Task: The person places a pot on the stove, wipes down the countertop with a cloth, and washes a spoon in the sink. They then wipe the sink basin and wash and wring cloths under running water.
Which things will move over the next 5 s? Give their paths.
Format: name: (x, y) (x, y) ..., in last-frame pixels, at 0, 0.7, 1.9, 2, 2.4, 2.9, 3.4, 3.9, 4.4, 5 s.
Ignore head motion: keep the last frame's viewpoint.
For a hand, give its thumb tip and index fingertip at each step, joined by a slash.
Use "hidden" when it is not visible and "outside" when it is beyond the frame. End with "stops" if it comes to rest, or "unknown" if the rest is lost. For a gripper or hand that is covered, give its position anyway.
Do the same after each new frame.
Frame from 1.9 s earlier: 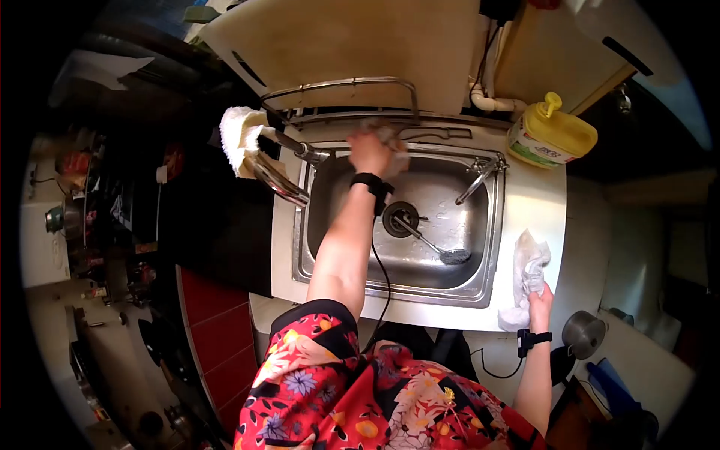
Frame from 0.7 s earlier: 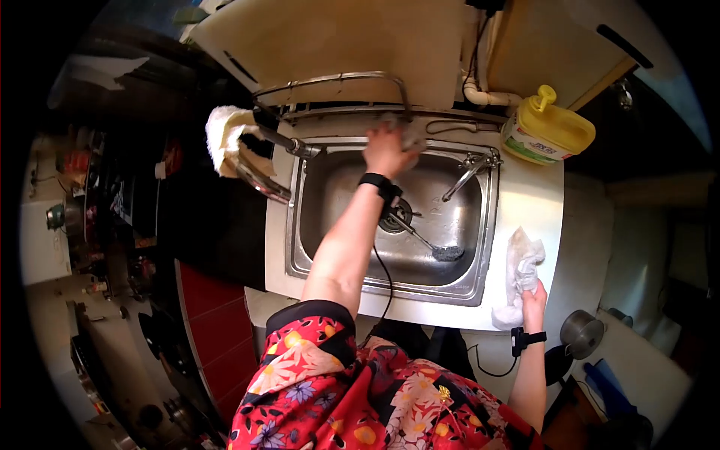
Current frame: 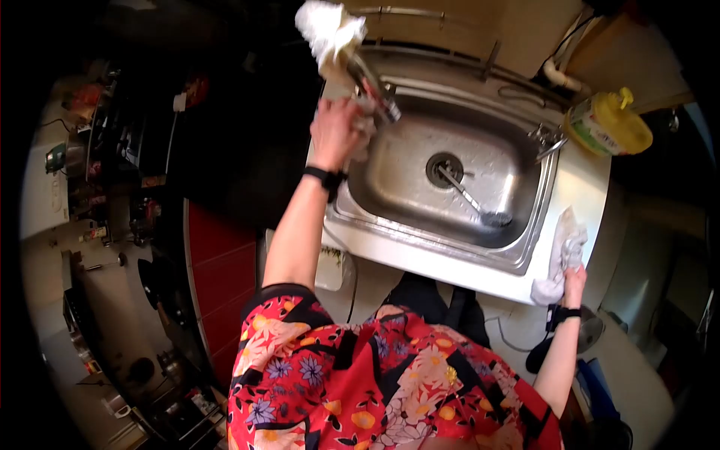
white cloth with orange stain: (360, 121) (365, 221) (351, 207) (346, 186) (346, 96) (354, 86) (326, 201) (327, 227) stops
pale grey cloth: (562, 254) (562, 252) (540, 241) (541, 240) (541, 236) (535, 233) (558, 215) stops
metal peeler: (522, 96) (522, 96) (522, 96) (522, 96) (522, 96) (522, 96) (522, 96) (517, 97) (516, 97) (443, 49)
left hand: (357, 128)/(363, 112) (359, 222)/(356, 205) (338, 212)/(337, 192) (332, 190)/(332, 169) (330, 92)/(341, 76) (355, 98)/(357, 75) (321, 216)/(326, 191) (317, 237)/(322, 216) stops
right hand: (566, 265)/(568, 251) (567, 260)/(568, 249) (537, 267)/(537, 246) (537, 266)/(537, 246) (537, 267)/(538, 246) (530, 257)/(536, 235) (482, 154)/(484, 131) (492, 112)/(490, 94) (490, 90)/(485, 81) (454, 35)/(451, 26)

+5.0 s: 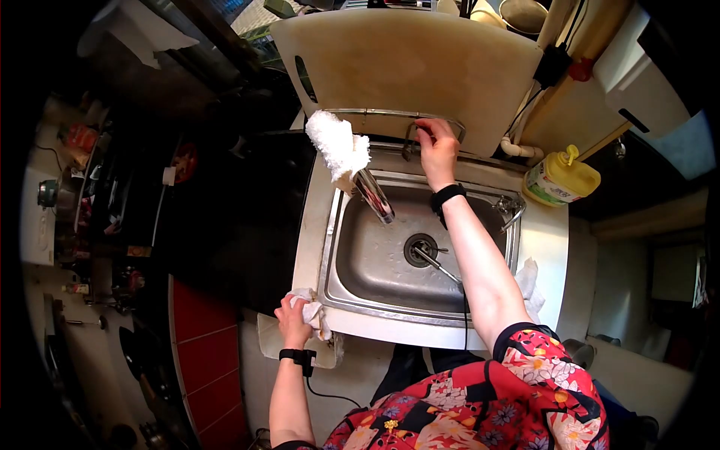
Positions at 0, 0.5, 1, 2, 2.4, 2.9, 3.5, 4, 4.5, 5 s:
white cloth with orange stain: (311, 312) (311, 311) (309, 309) (399, 326) (287, 250) (290, 246) (289, 247) (286, 254) stops
metal spoon: (437, 249) (437, 249) (437, 249) (437, 249) (434, 249) (430, 246) (435, 250) (402, 248) (400, 243) (397, 242)
left hand: (304, 321)/(307, 301) (303, 319)/(306, 299) (305, 319)/(307, 296) (390, 332)/(393, 315) (303, 276)/(287, 248) (301, 279)/(289, 248) (298, 277)/(287, 248) (339, 219)/(330, 202) (362, 195)/(367, 191) (368, 195)/(374, 188)
right hand: (421, 129)/(419, 121) (402, 248)/(386, 228) outside (466, 287)/(459, 280) (447, 253)/(447, 250) (444, 249)/(441, 247) (453, 256)/(450, 254) (424, 267)/(423, 263) (434, 264)/(432, 262) (432, 263)/(430, 263)

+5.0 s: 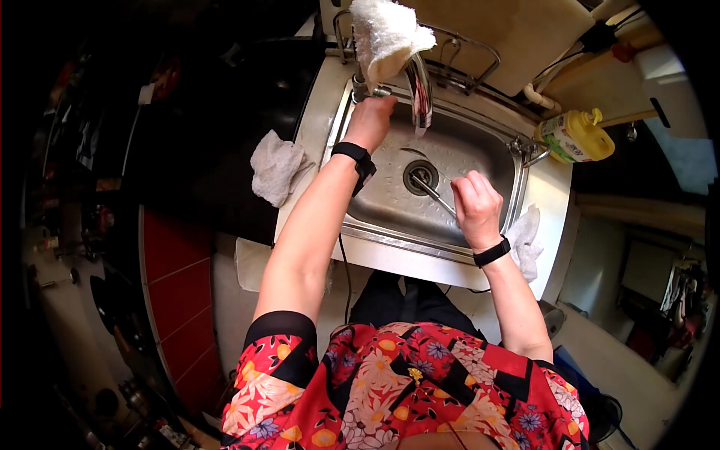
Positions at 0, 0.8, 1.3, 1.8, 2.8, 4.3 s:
metal spoon: (423, 156) (419, 173) (455, 174) (497, 177) (469, 218) outside
left hand: (386, 106)/(393, 100) (410, 143)/(411, 146) (387, 110)/(390, 107) (477, 175)/(483, 152) (443, 226)/(434, 229) outside
right hand: (459, 185)/(458, 183) (435, 192)/(435, 192) (488, 179)/(490, 179) (522, 190)/(528, 190) (502, 206)/(495, 203) outside

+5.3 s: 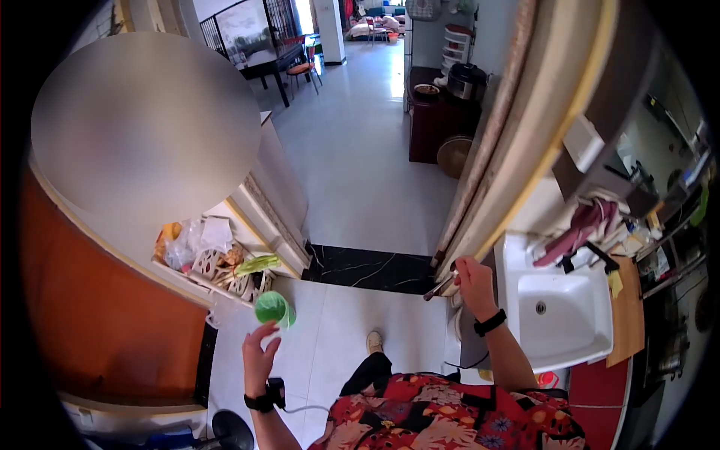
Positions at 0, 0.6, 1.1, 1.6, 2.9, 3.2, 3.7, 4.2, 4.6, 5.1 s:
metal spoon: (441, 286) (421, 151) (402, 101) (390, 92) hidden hidden hidden hidden hidden hidden
left hand: (278, 339)/(274, 322) (347, 95)/(345, 58) (343, 44)/(349, 48) (331, 36)/(327, 28) (333, 65)/(329, 67) (327, 55)/(325, 58) (344, 34)/(340, 31) (317, 45)/(307, 44) (292, 80)/(287, 84) outside
right hand: (459, 259)/(456, 264) (436, 141)/(432, 142) (412, 99)/(409, 99) (393, 95)/(392, 96) (384, 100)/(384, 102) (340, 89)/(337, 92) (310, 116)/(306, 121) (262, 165)/(260, 172) (238, 265)/(240, 274) (228, 432)/(233, 440)

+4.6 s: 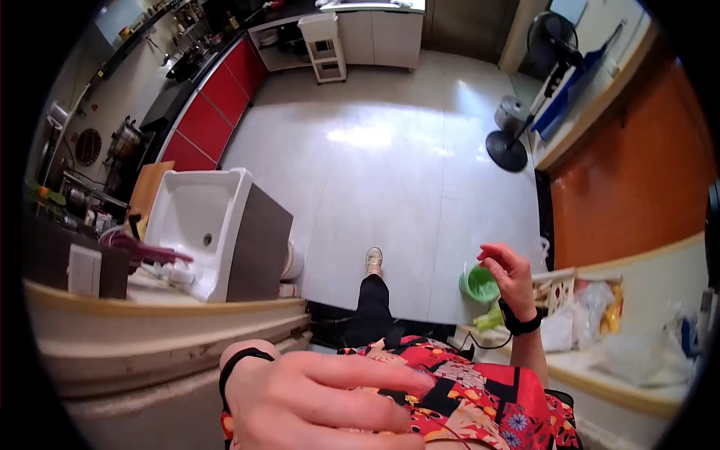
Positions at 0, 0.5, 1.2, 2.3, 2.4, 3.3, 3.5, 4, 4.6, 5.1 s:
pale grey cloth: hidden (403, 1) (403, 1) (403, 1) (403, 1) outside outside outside (338, 0) (350, 5)
left hand: outside outside outside outside outside outside outside outside (342, 2)/outside (358, 4)/(357, 2)
right hand: (489, 259)/(484, 249) (464, 102)/(460, 98) (445, 15)/(442, 13) outside outside outside outside outside outside outside

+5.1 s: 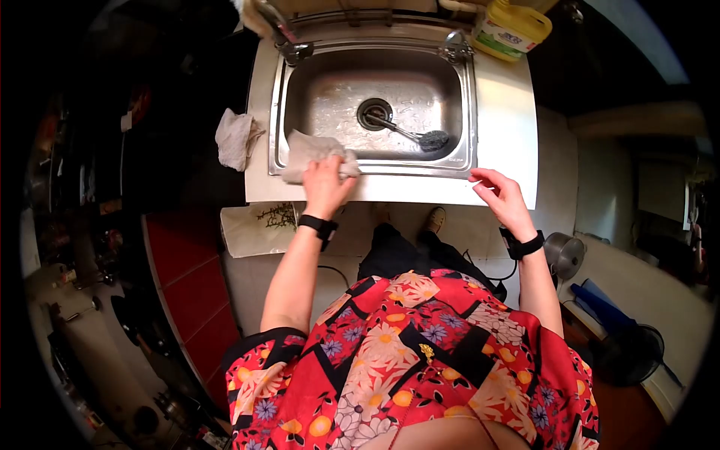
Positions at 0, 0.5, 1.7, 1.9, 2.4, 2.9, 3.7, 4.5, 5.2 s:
pale grey cloth: (319, 157) (447, 158) (357, 162) (314, 160) (307, 158) (309, 157) (310, 159) (309, 160) (323, 175)
long-handled scrub brush: (407, 133) (407, 133) (390, 125) (390, 89) (324, 34) (315, 37) (312, 33) (310, 34) hidden
left hand: (351, 176)/(342, 160) (475, 187)/(474, 165) (366, 185)/(367, 168) (328, 181)/(324, 166) (327, 180)/(322, 165) (326, 180)/(323, 165) (326, 181)/(322, 166) (325, 177)/(322, 162) (340, 196)/(332, 183)
right hand: (478, 184)/(473, 170) (541, 193)/(536, 179) (401, 135)/(400, 132) (396, 104)/(398, 100) (332, 46)/(332, 43) (324, 47)/(321, 45) (323, 47)/(315, 41) (382, 127)/(381, 127) (376, 119)/(377, 120)

